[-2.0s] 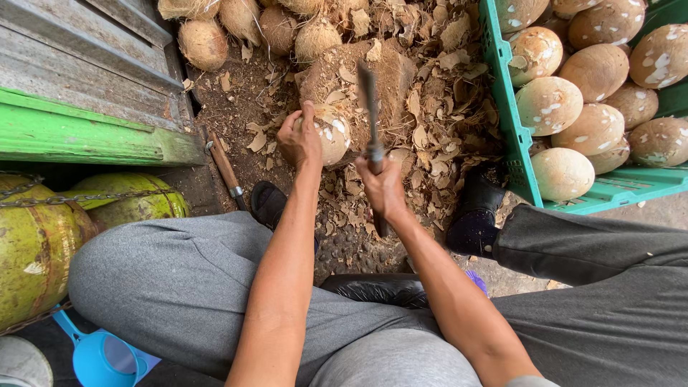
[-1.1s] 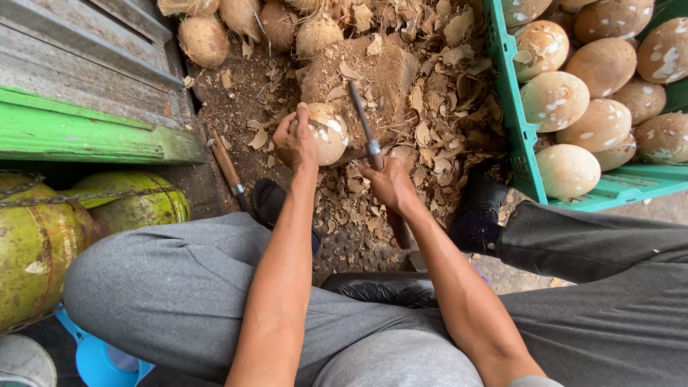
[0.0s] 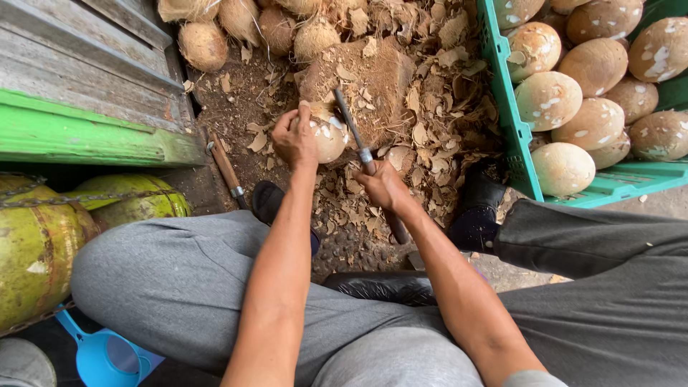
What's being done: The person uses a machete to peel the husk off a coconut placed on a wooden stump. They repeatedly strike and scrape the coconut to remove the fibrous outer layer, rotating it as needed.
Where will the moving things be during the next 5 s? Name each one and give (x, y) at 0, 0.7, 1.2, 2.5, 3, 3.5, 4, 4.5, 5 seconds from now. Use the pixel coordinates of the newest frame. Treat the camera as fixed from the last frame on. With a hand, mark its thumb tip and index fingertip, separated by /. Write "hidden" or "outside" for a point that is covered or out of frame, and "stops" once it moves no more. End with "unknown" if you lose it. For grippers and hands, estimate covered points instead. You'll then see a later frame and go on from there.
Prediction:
machete with dark wooden handle: (368, 160) (377, 138) (361, 166) (363, 159) (374, 154) (365, 148) (361, 159) (362, 160) (364, 166)
left hand: (300, 105)/(304, 117) (294, 113)/(297, 123) (287, 113)/(292, 130) (321, 112)/(301, 112) (308, 99)/(296, 110) (294, 100)/(306, 114) (298, 99)/(305, 113) (301, 96)/(303, 111) (306, 102)/(307, 118)
right hand: (355, 175)/(361, 185) (351, 159)/(361, 173) (348, 181)/(358, 187) (351, 169)/(361, 176) (359, 163)/(369, 173) (356, 160)/(366, 172) (357, 164)/(364, 176) (355, 163)/(360, 180) (350, 168)/(361, 186)

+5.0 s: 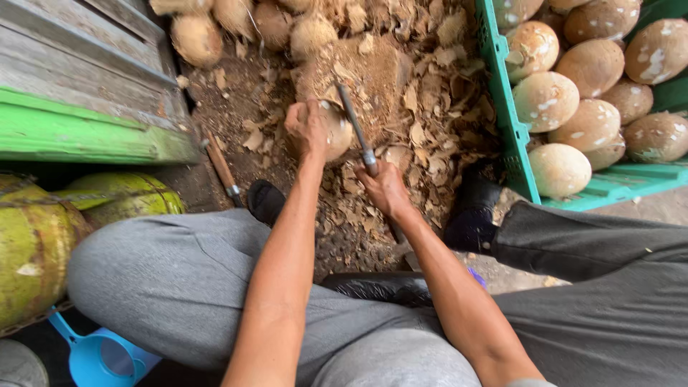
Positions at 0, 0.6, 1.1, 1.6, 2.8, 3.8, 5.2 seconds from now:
machete with dark wooden handle: (370, 159) (376, 151) (377, 146) (371, 158) (377, 139) (373, 145) (372, 152)
right hand: (356, 161)/(366, 179) (361, 160)/(362, 159) (357, 156)/(369, 174) (358, 167)/(372, 179) (363, 151)/(375, 167) (362, 153)/(372, 169) (361, 167)/(370, 176)

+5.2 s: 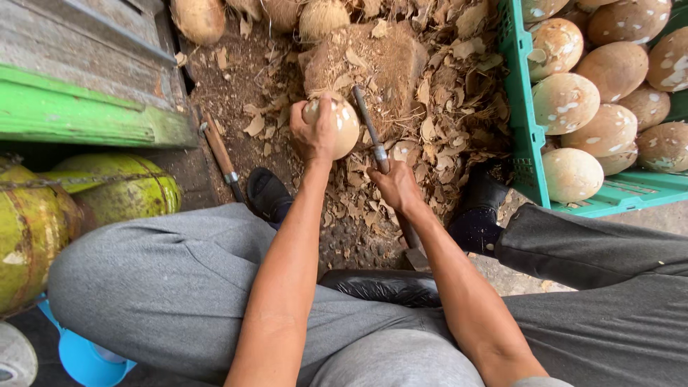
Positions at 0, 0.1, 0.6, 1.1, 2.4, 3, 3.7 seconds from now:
machete with dark wooden handle: (382, 157) (382, 157) (382, 156) (380, 159) (396, 140) (376, 155) (376, 157)
right hand: (369, 171)/(378, 181) (370, 173)/(380, 184) (364, 167)/(371, 177) (363, 164)/(361, 162) (371, 152)/(382, 169) (359, 168)/(367, 186) (362, 173)/(366, 171)

